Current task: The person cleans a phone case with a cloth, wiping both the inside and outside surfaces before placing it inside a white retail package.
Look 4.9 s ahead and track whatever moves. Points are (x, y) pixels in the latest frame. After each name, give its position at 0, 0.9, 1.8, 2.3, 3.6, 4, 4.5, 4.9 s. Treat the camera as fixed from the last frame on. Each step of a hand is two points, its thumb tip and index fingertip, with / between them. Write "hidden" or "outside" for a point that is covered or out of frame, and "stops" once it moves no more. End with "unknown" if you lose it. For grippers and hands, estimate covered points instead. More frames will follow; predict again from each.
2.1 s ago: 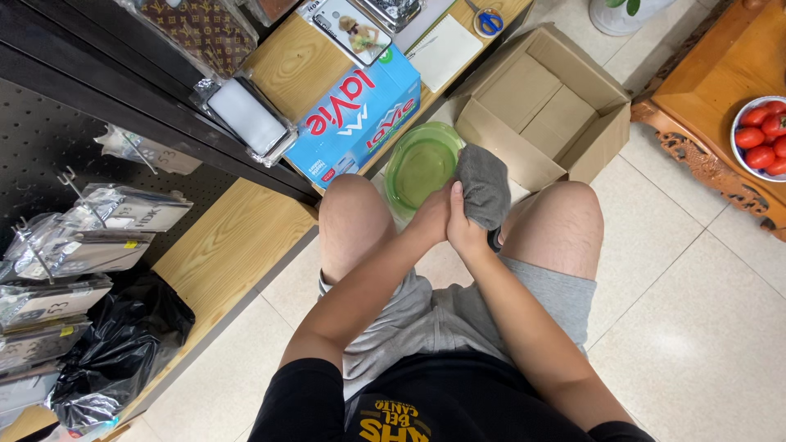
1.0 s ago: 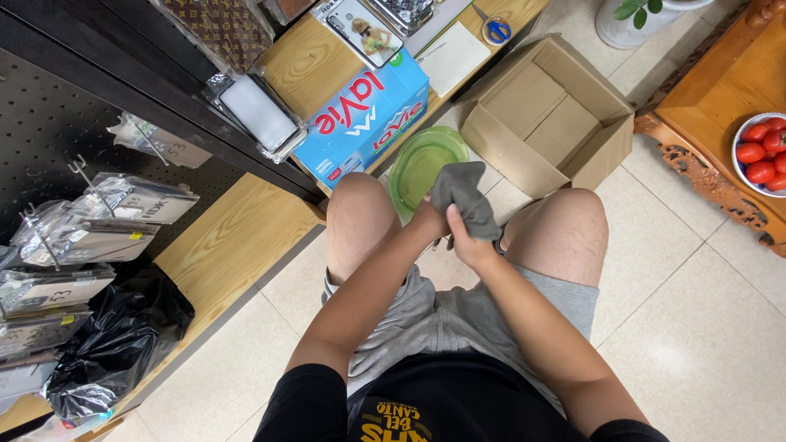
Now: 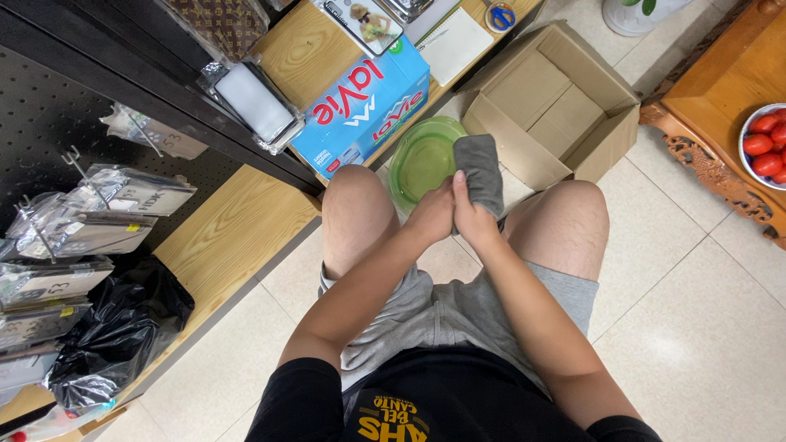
gray cloth: (480, 173) (473, 176) (482, 192) (457, 183) (511, 162) (487, 179) (528, 167) (489, 175)
plastic-wrapped blue patterned phone case: hidden hidden (454, 169) hidden (459, 199) (463, 172) (501, 164) (456, 166)
left hand: (463, 202)/(466, 185) (457, 196)/(464, 182) (456, 196)/(441, 127) (458, 197)/(453, 149) (456, 217)/(478, 189) (477, 187)/(476, 141) (484, 255)/(498, 161) (456, 162)/(457, 154)
right hand: (454, 152)/(460, 155) (454, 182)/(454, 173) (474, 172)/(460, 182) (433, 194)/(439, 164) (494, 145)/(484, 175) (505, 155)/(475, 165) (510, 149)/(500, 151) (457, 173)/(478, 141)

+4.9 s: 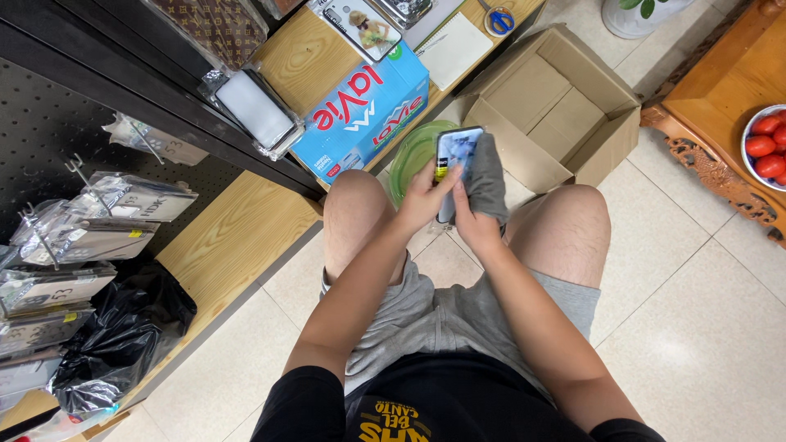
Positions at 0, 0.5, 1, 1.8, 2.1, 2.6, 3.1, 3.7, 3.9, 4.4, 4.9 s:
gray cloth: (488, 178) (469, 191) (530, 157) (467, 199) (506, 178) (534, 156) (465, 198) (533, 154) (502, 174) (489, 193) (471, 196)
plastic-wrapped blue patterned phone case: (456, 169) (436, 160) (475, 199) (432, 163) (467, 181) (473, 200) (429, 158) (472, 195) (453, 162) (461, 159) (439, 150)
left hand: (456, 166)/(457, 157) (430, 148)/(423, 154) (484, 190)/(469, 177) (426, 144)/(422, 153) (470, 173)/(451, 164) (479, 195)/(467, 179) (426, 145)/(413, 149) (477, 191)/(464, 177) (447, 156)/(445, 152) (462, 168)/(448, 149) (446, 155)/(419, 145)
right hand: (456, 176)/(477, 145) (438, 183)/(437, 196) (523, 139)/(504, 132) (445, 204)/(443, 212) (474, 163)/(481, 154) (538, 138)/(520, 153) (434, 190)/(449, 202) (533, 147)/(511, 168) (484, 162)/(491, 165) (459, 170)/(461, 179) (445, 187)/(446, 199)

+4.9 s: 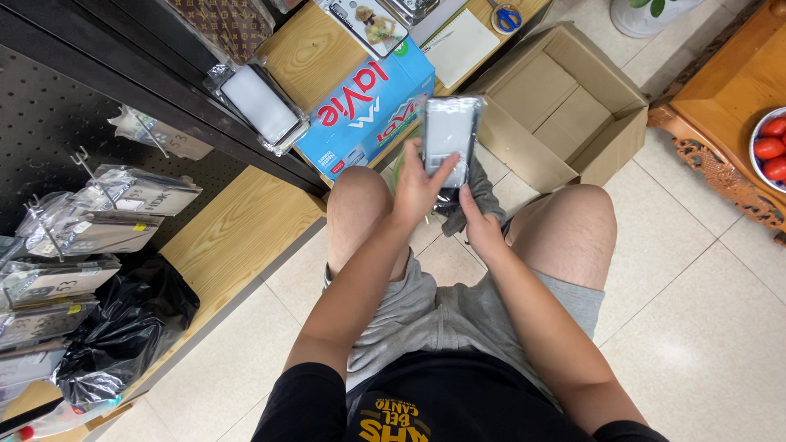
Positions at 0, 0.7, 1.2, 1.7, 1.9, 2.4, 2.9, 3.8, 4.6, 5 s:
gray cloth: (479, 194) (550, 156) (477, 196) (535, 172) (549, 158) (479, 180) (474, 183) (464, 190) (450, 188) (457, 187)
plastic-wrapped blue patterned phone case: (448, 147) (491, 194) (451, 147) (489, 190) (489, 197) (452, 162) (446, 159) (421, 161) (433, 179) (441, 192)
left hand: (455, 153)/(427, 142) (490, 208)/(478, 182) (458, 155)/(432, 144) (484, 206)/(476, 179) (486, 209)/(478, 186) (449, 155)/(452, 145) (459, 163)/(434, 119) (418, 129)/(413, 131) (403, 151)/(425, 133) (437, 163)/(444, 128)
right hand: (454, 185)/(453, 197) (547, 138)/(537, 147) (460, 177)/(464, 210) (521, 141)/(507, 169) (541, 137)/(526, 163) (457, 190)/(456, 193) (465, 160)/(459, 182) (434, 195)/(435, 191) (451, 208)/(434, 249) (456, 205)/(438, 239)

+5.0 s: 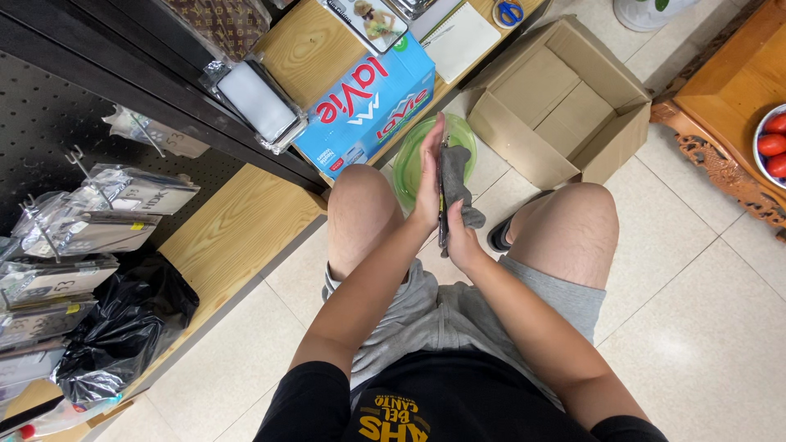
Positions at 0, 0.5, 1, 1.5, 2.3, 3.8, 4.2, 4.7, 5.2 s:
gray cloth: (457, 184) (487, 168) (528, 151) (521, 167) (478, 180) (454, 193) (487, 162) (529, 147) (527, 158)
plastic-wrapped blue patterned phone case: (441, 190) (451, 226) (464, 231) (424, 178) (450, 204) (441, 192) (460, 219) (472, 238) (447, 202)
left hand: (437, 161)/(444, 125) (456, 168)/(471, 149) (486, 233)/(510, 172) (428, 166)/(427, 109) (477, 176)/(475, 140) (432, 157)/(437, 134) (474, 170)/(476, 145) (502, 230)/(518, 173) (460, 204)/(482, 140)
right hand: (457, 203)/(438, 237) (466, 169)/(464, 169) (524, 143)/(493, 171) (537, 135)/(520, 153) (459, 171)/(452, 187) (453, 182)/(436, 199) (486, 152)/(460, 159) (521, 135)/(511, 154) (548, 142)/(527, 142)

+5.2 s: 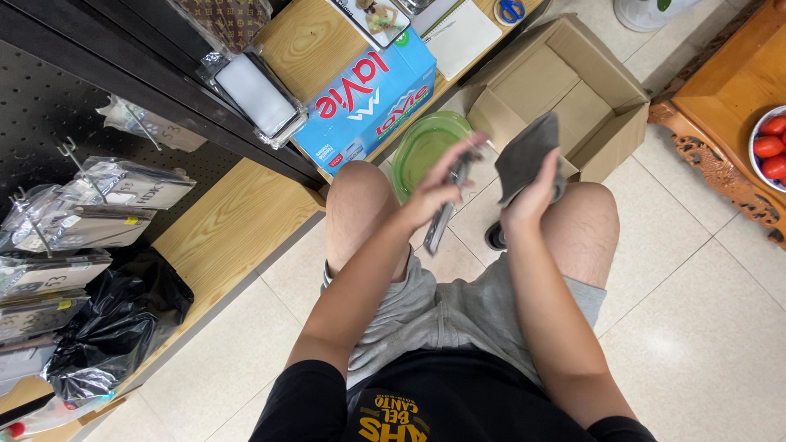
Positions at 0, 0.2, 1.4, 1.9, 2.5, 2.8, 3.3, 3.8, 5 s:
gray cloth: (528, 157) (474, 191) (540, 141) (444, 197) (503, 154) (536, 140) (431, 203) (497, 164) (466, 194)
plastic-wrapped blue patterned phone case: (448, 200) (423, 172) (460, 230) (420, 157) (457, 227) (462, 225) (408, 168) (454, 210) (421, 156)
left hand: (462, 202)/(484, 138) (432, 159)/(410, 105) (459, 218)/(507, 163) (429, 140)/(413, 113) (468, 167)/(480, 152) (487, 229)/(511, 167) (419, 163)/(397, 105) (478, 187)/(483, 136) (415, 129)/(388, 92)
right hand: (550, 141)/(529, 141) (479, 182)/(465, 186) (584, 149)/(557, 135) (504, 177)/(491, 164) (502, 140)/(482, 158) (533, 124)/(512, 142) (436, 216)/(429, 229) (479, 152)/(455, 179) (443, 197)/(438, 189)

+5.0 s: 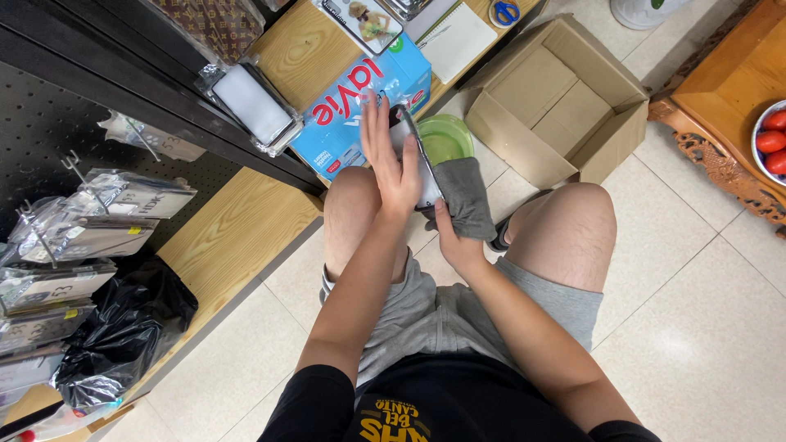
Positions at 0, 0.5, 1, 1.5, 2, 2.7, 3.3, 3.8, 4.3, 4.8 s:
gray cloth: (463, 196) (448, 199) (495, 162) (534, 152) (432, 208) (485, 170) (535, 148) (440, 210) (484, 177) (522, 149)
plastic-wrapped blue patterned phone case: (416, 160) (432, 180) (455, 234) (451, 226) (408, 171) (448, 210) (448, 228) (409, 174) (449, 214) (457, 231)
left hand: (410, 133)/(382, 98) (422, 160)/(420, 122) (464, 197)/(475, 162) (465, 232)/(504, 170) (414, 168)/(396, 118) (466, 182)/(473, 140) (443, 222)/(500, 164) (399, 159)/(393, 107) (465, 194)/(469, 134) (467, 230)/(514, 161)
right hand: (440, 200)/(435, 192) (439, 211)/(430, 194) (478, 156)/(467, 149) (549, 129)/(533, 138) (426, 216)/(425, 228) (470, 161)/(463, 157) (574, 142)/(548, 126) (442, 216)/(434, 225) (462, 164)/(443, 183) (545, 147)/(524, 137)

